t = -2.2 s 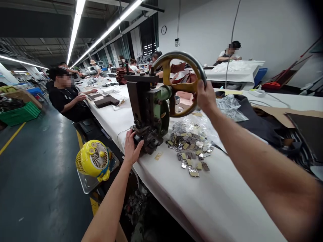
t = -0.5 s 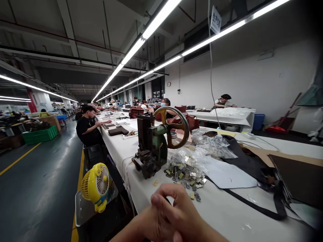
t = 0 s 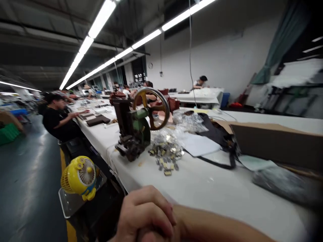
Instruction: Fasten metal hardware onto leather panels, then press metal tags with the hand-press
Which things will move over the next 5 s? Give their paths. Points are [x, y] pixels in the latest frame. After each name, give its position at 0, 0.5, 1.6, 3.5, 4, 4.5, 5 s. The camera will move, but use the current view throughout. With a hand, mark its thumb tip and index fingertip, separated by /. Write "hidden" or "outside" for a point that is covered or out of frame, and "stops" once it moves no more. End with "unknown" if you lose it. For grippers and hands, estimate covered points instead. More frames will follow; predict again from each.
small metal tag: hidden hidden [124, 149] hidden [123, 147] [115, 169] hidden
small metal tag: hidden hidden hidden hidden hidden [166, 169] [168, 160]
left hand: outside [149, 178]/[159, 176] [126, 150]/[126, 148] [126, 150]/[124, 144] [126, 144]/[125, 146] [114, 168]/[113, 170] [170, 163]/[169, 160]

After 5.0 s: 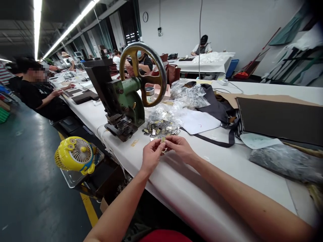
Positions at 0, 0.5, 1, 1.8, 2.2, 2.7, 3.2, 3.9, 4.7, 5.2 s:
small metal tag: [163, 140] [144, 139] [115, 124] hidden hidden hidden hidden hidden hidden outside
left hand: [165, 144]/[164, 140] [140, 140]/[143, 138] [115, 125]/[117, 123] [118, 129]/[119, 122] [116, 130]/[113, 123] [117, 130]/[111, 123] unknown
right hand: [165, 141]/[163, 143] [158, 146]/[154, 146] [156, 149]/[153, 151] [156, 150]/[153, 152] [148, 90]/[150, 85] unknown

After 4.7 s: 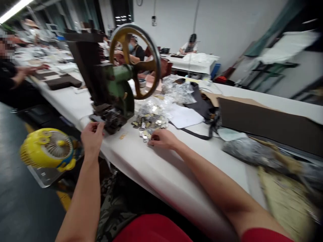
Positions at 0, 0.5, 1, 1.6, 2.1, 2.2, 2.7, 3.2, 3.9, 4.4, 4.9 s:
small metal tag: [150, 141] [155, 137] [156, 132] [150, 130] [146, 131] [140, 131] [100, 116] hidden hidden hidden hidden
right hand: [148, 141]/[152, 141] [156, 137]/[155, 137] [157, 130]/[155, 131] [151, 129]/[150, 132] [147, 131]/[148, 139] [147, 131]/[146, 137] [144, 136]/[143, 139] [144, 137]/[142, 140] [138, 21]/[145, 26] [152, 59]/[146, 54] [138, 103]/[136, 99]

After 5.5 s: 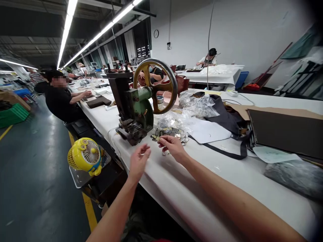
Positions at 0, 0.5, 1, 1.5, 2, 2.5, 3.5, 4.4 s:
small metal tag: [158, 140] [151, 150] [124, 130] hidden hidden hidden hidden hidden
left hand: [150, 149]/[148, 144] [154, 151]/[153, 151] [124, 131]/[125, 129] [128, 131]/[131, 126] [130, 136]/[130, 126] [131, 134]/[129, 125] [129, 134]/[127, 126] [127, 130]/[126, 129]
right hand: [159, 138]/[156, 140] [152, 147]/[153, 152] [152, 153]/[152, 156] [152, 153]/[151, 156] [152, 153]/[151, 156] [152, 153]/[151, 156] [153, 130]/[152, 132] [163, 76]/[167, 68]

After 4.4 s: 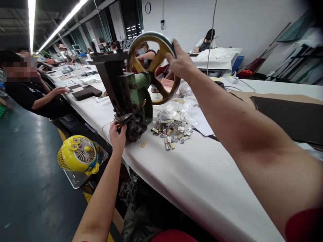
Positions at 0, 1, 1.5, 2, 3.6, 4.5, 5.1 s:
small metal tag: hidden [158, 154] [121, 132] [121, 124] hidden hidden hidden
left hand: [125, 126]/[123, 125] [157, 153]/[159, 153] [121, 135]/[121, 133] [122, 126]/[122, 124] [124, 128]/[122, 125] [118, 127]/[118, 127] [109, 141]/[109, 141]
right hand: [166, 56]/[170, 46] [163, 154]/[157, 155] [174, 55]/[180, 50] [163, 95]/[167, 94] unknown

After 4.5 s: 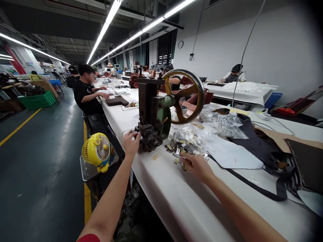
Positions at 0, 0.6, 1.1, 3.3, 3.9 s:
small metal tag: [177, 161] [177, 161] [178, 160] [184, 155] [147, 141]
left hand: [138, 135]/[138, 135] [128, 145]/[128, 145] [143, 135]/[143, 135] [186, 162]/[178, 149] [148, 144]/[148, 141]
right hand: [182, 158]/[179, 156] [182, 161]/[178, 160] [183, 161]/[179, 159] [187, 159]/[184, 156] [178, 165]/[173, 163]

